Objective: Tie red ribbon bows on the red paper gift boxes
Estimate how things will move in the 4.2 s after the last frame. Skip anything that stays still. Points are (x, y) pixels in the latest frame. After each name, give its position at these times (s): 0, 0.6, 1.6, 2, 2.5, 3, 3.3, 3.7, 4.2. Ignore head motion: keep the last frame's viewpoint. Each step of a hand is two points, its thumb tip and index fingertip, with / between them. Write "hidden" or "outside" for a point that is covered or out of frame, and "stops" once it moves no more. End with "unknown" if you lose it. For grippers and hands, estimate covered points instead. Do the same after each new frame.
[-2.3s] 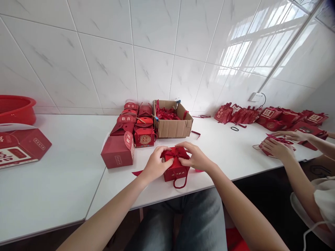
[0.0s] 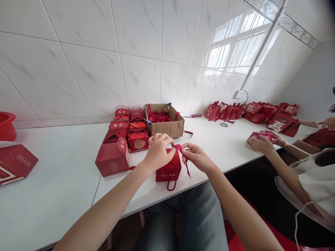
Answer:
red satin ribbon: (178, 149) (174, 150) (169, 150) stops
left hand: (174, 148)/(174, 148) (167, 152)/(163, 148) (164, 149)/(172, 147) (170, 139)/(168, 138) (168, 157)/(163, 159) (166, 156)/(165, 155) (166, 155)/(164, 154) (166, 155)/(167, 155) (166, 150)/(163, 149)
right hand: (183, 151)/(182, 151) (174, 152)/(173, 153) (173, 154)/(169, 157) (170, 154)/(172, 161) (169, 154)/(173, 150) (168, 158)/(168, 155) (170, 156)/(168, 156) (169, 155)/(168, 159) (169, 151)/(166, 158)

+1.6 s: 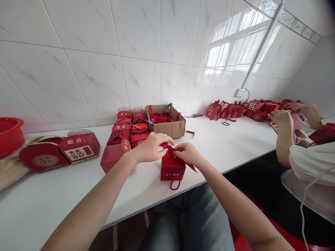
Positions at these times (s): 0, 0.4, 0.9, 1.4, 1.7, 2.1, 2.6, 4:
left hand: (167, 149)/(174, 147) (172, 139)/(170, 138) (171, 156)/(166, 158) (169, 155)/(168, 154) (169, 154)/(167, 154) (168, 154)/(170, 154) (168, 150)/(165, 148) (164, 154)/(167, 154)
right hand: (175, 154)/(172, 156) (172, 153)/(174, 160) (171, 153)/(175, 150) (171, 158)/(170, 155) (172, 155)/(170, 155) (171, 155)/(170, 159) (171, 151)/(168, 157) (175, 154)/(170, 152)

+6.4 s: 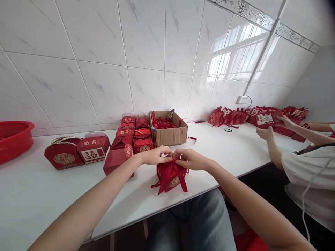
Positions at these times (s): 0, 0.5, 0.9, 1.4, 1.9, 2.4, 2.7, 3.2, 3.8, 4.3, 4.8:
left hand: (172, 159)/(172, 161) (165, 158)/(168, 161) (167, 164)/(169, 164) (171, 159)/(166, 162) (169, 160)/(163, 162) (170, 159)/(162, 162) (169, 158)/(162, 162) (169, 158)/(162, 163) (174, 165)/(168, 162) (173, 165)/(168, 161) (175, 167)/(174, 167)
right hand: (178, 163)/(174, 162) (182, 164)/(168, 169) (181, 165)/(169, 170) (179, 163)/(174, 164) (181, 164)/(171, 164) (181, 166)/(168, 169) (181, 166)/(169, 170) (179, 167)/(170, 167) (175, 161)/(178, 160) (176, 160)/(183, 158) (174, 160)/(182, 158)

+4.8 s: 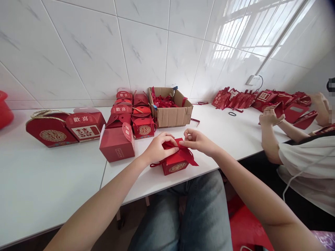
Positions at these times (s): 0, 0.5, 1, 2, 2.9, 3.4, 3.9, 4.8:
red cube gift box with cord handles: (174, 158) (175, 158) (175, 159) (176, 159) (177, 159) (172, 163) (210, 102) (210, 102)
red satin ribbon: (178, 146) (179, 147) (180, 147) (170, 148) (174, 149) (172, 153) (212, 99) (212, 99)
red gift box with rounded flaps: (118, 143) (118, 143) (118, 143) (118, 143) (118, 143) (118, 143) (118, 143) (120, 152)
left hand: (178, 149)/(177, 148) (178, 148)/(176, 149) (178, 149)/(177, 150) (166, 145)/(160, 154) (163, 152)/(157, 159) (141, 173)/(137, 169) (145, 176)/(140, 171) (130, 156)/(104, 137)
right hand: (179, 142)/(187, 140) (183, 142)/(192, 139) (184, 140)/(190, 139) (165, 140)/(169, 141) (173, 134)/(173, 136) (182, 182)/(185, 144) (211, 141)/(219, 137) (211, 143)/(218, 140)

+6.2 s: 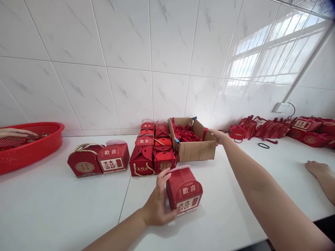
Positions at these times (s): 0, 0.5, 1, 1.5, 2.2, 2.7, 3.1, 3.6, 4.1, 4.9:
red satin ribbon: hidden (216, 120) (234, 180) (257, 201) (266, 213) (235, 212) (225, 204) (208, 192) (203, 197) (205, 194)
left hand: (179, 209)/(172, 177) (180, 208)/(173, 177) (184, 205)/(169, 175) (187, 208)/(172, 175) (178, 191)/(172, 174) (188, 176)/(188, 174) (188, 175)/(191, 175) (185, 165)/(185, 168) (176, 173)/(171, 162) (175, 168)/(175, 165)

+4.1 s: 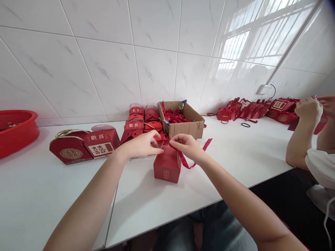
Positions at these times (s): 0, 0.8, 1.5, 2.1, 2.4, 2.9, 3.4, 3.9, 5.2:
red satin ribbon: (187, 165) (190, 163) (183, 154) (172, 149) (173, 150) (186, 151) (182, 117) (178, 114) (183, 125)
left hand: (164, 150)/(160, 142) (163, 146)/(163, 145) (159, 130)/(159, 135) (138, 116)/(140, 118) (139, 109)/(141, 111) (168, 94)/(168, 102) (185, 91)/(184, 99) (183, 87)/(182, 95) (187, 128)/(190, 119)
right hand: (170, 142)/(172, 147) (163, 146)/(165, 153) (198, 157)/(199, 166) (207, 147)/(208, 151) (212, 134)/(208, 135) (199, 112)/(193, 113) (184, 102)/(181, 116) (177, 102)/(172, 112) (193, 121)/(188, 130)

